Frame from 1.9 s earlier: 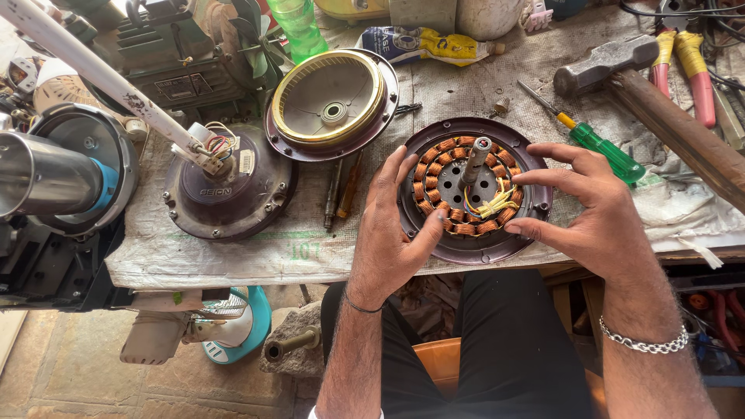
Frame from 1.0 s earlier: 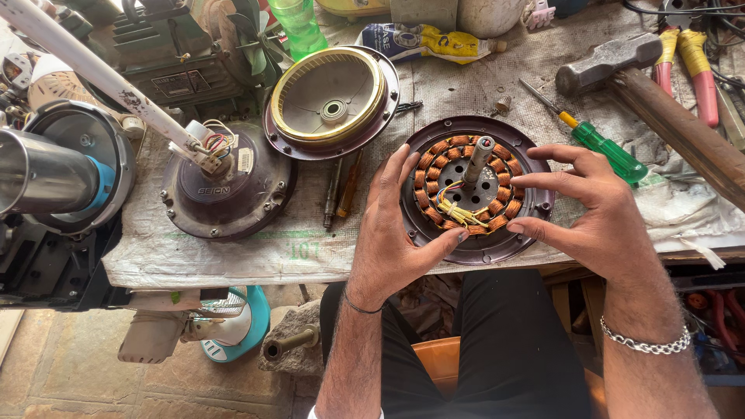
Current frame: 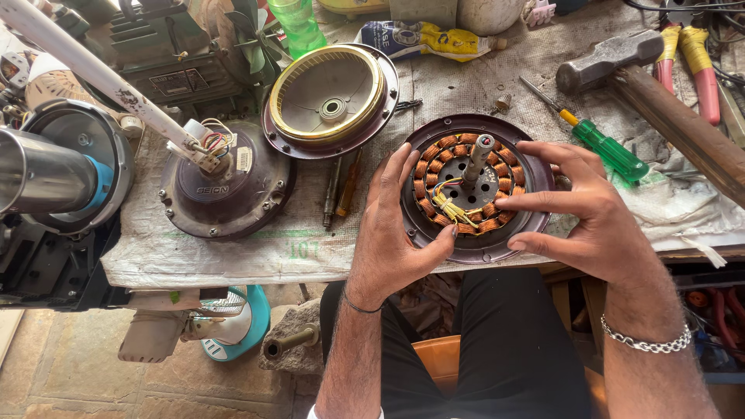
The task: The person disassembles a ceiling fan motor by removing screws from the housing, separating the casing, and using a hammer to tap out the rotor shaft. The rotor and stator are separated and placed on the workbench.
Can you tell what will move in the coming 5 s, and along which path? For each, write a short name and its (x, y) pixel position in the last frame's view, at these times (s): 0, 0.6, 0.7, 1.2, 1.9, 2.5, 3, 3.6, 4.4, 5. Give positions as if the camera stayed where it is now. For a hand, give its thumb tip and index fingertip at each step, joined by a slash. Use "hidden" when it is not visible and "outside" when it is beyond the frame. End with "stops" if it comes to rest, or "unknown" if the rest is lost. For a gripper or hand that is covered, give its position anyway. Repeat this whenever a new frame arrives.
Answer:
left hand: (448, 232)/(404, 145) (446, 231)/(406, 146) (442, 227)/(404, 146) (439, 233)/(404, 145) (441, 232)/(404, 147) (436, 225)/(405, 146) (421, 217)/(403, 147) (436, 211)/(400, 149) (444, 218)/(399, 149) (434, 209)/(398, 148)
right hand: (513, 251)/(507, 198) (573, 175)/(575, 153) (573, 175)/(574, 154) (572, 176)/(570, 158) (571, 177)/(569, 160) (568, 179)/(566, 164) (568, 179)/(565, 162) (567, 180)/(564, 161) (519, 252)/(516, 191) (496, 273)/(494, 201)

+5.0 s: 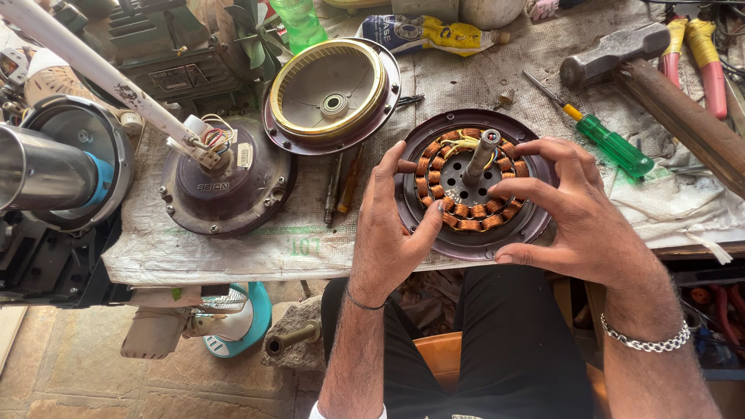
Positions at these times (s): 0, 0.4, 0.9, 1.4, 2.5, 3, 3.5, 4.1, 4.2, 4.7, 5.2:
left hand: (437, 205)/(401, 143) (433, 203)/(401, 143) (479, 247)/(459, 203) (439, 234)/(452, 179) (437, 206)/(418, 156) (429, 202)/(410, 153) (427, 202)/(409, 154) (427, 202)/(411, 155) (426, 202)/(410, 156) (425, 200)/(411, 153) (445, 187)/(435, 141)
right hand: (500, 270)/(498, 196) (502, 269)/(500, 196) (501, 270)/(496, 188) (505, 274)/(498, 185) (502, 270)/(503, 169) (504, 257)/(521, 150) (510, 232)/(529, 163) (505, 241)/(515, 171) (503, 249)/(506, 174) (506, 243)/(506, 175) (512, 249)/(506, 186)

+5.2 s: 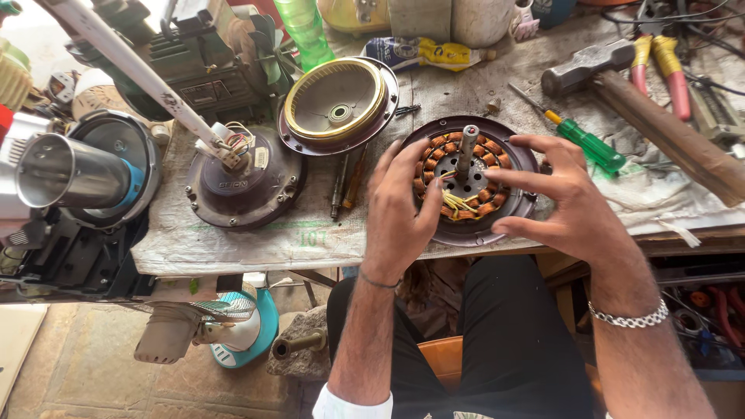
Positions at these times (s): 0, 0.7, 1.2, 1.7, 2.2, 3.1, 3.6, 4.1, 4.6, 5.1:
copper-wound fan stator in purple housing: (466, 180) (474, 207) (466, 198) (465, 183) (476, 114) (477, 94) (474, 104) (479, 105) (478, 102) (472, 104)
hammer with wooden handle: (619, 91) (624, 102) (619, 94) (629, 76) outside outside (619, 174) (643, 183) outside (624, 166)
left hand: (434, 181)/(424, 140) (486, 157)/(476, 144) (491, 149)/(487, 141) (467, 83)/(464, 141) (503, 10)/(481, 76) (528, 6)/(512, 56) (542, 19)/(508, 76) (530, 17)/(512, 68) (525, 16)/(501, 85) (541, 19)/(514, 67)
right hand: (498, 237)/(490, 181) (595, 121)/(627, 88) (593, 115)/(632, 101) (623, 108)/(616, 88) (688, 244)/(654, 229) (692, 193)/(671, 191) (607, 187)/(604, 203) (617, 191)/(611, 203) (744, 220)/(718, 181) (614, 181)/(603, 202)

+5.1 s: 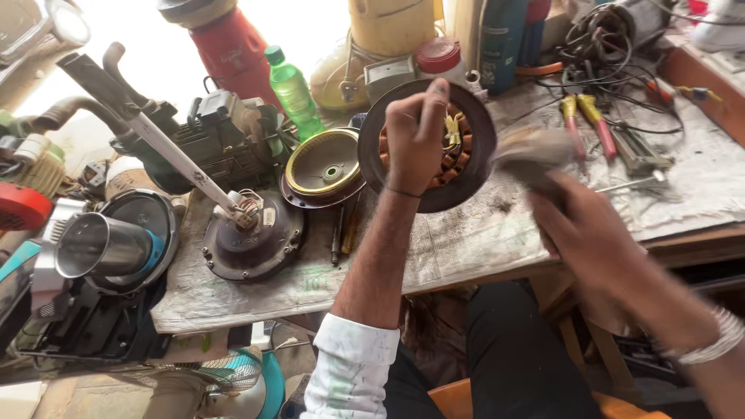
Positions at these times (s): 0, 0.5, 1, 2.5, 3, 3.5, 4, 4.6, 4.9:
copper-wound fan stator in purple housing: (428, 145) (436, 147) (437, 149) (437, 155) (442, 171) (433, 158) (412, 150) (433, 168) (434, 155)
hammer with wooden handle: (547, 182) (571, 206) (685, 180) (670, 207) (696, 221) (555, 204) (543, 225) (572, 217) (597, 205)
left hand: (462, 88)/(454, 119) (462, 87)/(445, 119) (455, 94)/(453, 126) (458, 105)/(456, 129) (456, 105)/(459, 139) (480, 110)/(472, 142) (460, 112)/(470, 122) (467, 111)/(462, 135) (468, 111)/(473, 128)
right hand: (541, 193)/(540, 211) (567, 212)/(551, 216) (610, 204)/(597, 180) (631, 237)/(606, 220) (620, 215)/(600, 226) (551, 227)/(559, 242) (543, 245)/(537, 254) (556, 241)/(561, 249) (549, 235)/(560, 235)

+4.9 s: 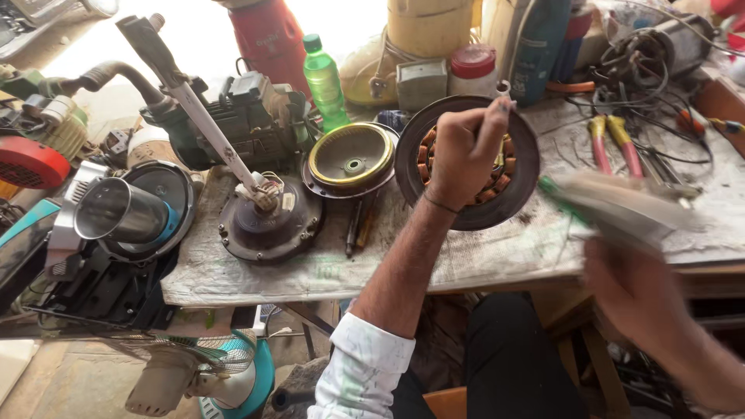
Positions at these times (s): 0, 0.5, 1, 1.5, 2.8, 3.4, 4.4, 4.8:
copper-wound fan stator in purple housing: (468, 163) (460, 166) (455, 162) (466, 169) (477, 205) (476, 203) (466, 159) (465, 160)
hammer with wooden handle: (623, 230) (574, 224) (574, 240) (572, 245) (598, 248) (597, 251) (636, 284) (696, 217)
left hand: (509, 123)/(510, 141) (512, 129)/(495, 157) (519, 133)/(504, 161) (497, 128)/(492, 155) (516, 165)/(495, 171) (507, 149)/(499, 181) (502, 110)/(502, 137) (498, 106)/(496, 143)
right hand: (570, 255)/(581, 256) (561, 254)/(570, 262) (566, 272)/(570, 277) (558, 266)/(566, 279) (582, 268)/(577, 267) (580, 279)/(578, 274) (630, 256)/(632, 260) (624, 254)/(632, 261)

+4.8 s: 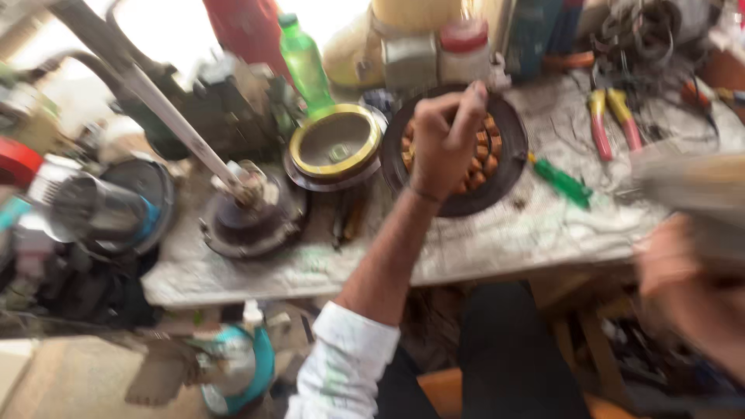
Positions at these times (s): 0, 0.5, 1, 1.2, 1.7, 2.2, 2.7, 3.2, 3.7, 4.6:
copper-wound fan stator in purple housing: (454, 149) (449, 148) (456, 159) (458, 166) (454, 161) (466, 156) (472, 138) (440, 145) (409, 135) (398, 143)
hammer with wooden handle: (696, 204) (645, 264) (648, 248) (574, 229) (599, 228) (666, 233) outside (676, 240) (721, 211) (687, 192)
left hand: (488, 90)/(486, 130) (484, 106)/(478, 132) (488, 101)/(478, 135) (487, 108)/(486, 134) (489, 97)/(481, 128) (504, 86)/(491, 123) (506, 80)/(496, 115) (474, 83)/(467, 122) (433, 73)/(434, 108) (418, 91)/(414, 121)
right hand: (620, 244)/(628, 250) (636, 246)/(648, 240) (619, 240)/(649, 200) (581, 271)/(592, 222) (594, 263)/(601, 248) (604, 262)/(610, 274) (668, 245)/(661, 261) (567, 264)/(585, 266) (600, 239)/(603, 236) (597, 222)/(608, 224)

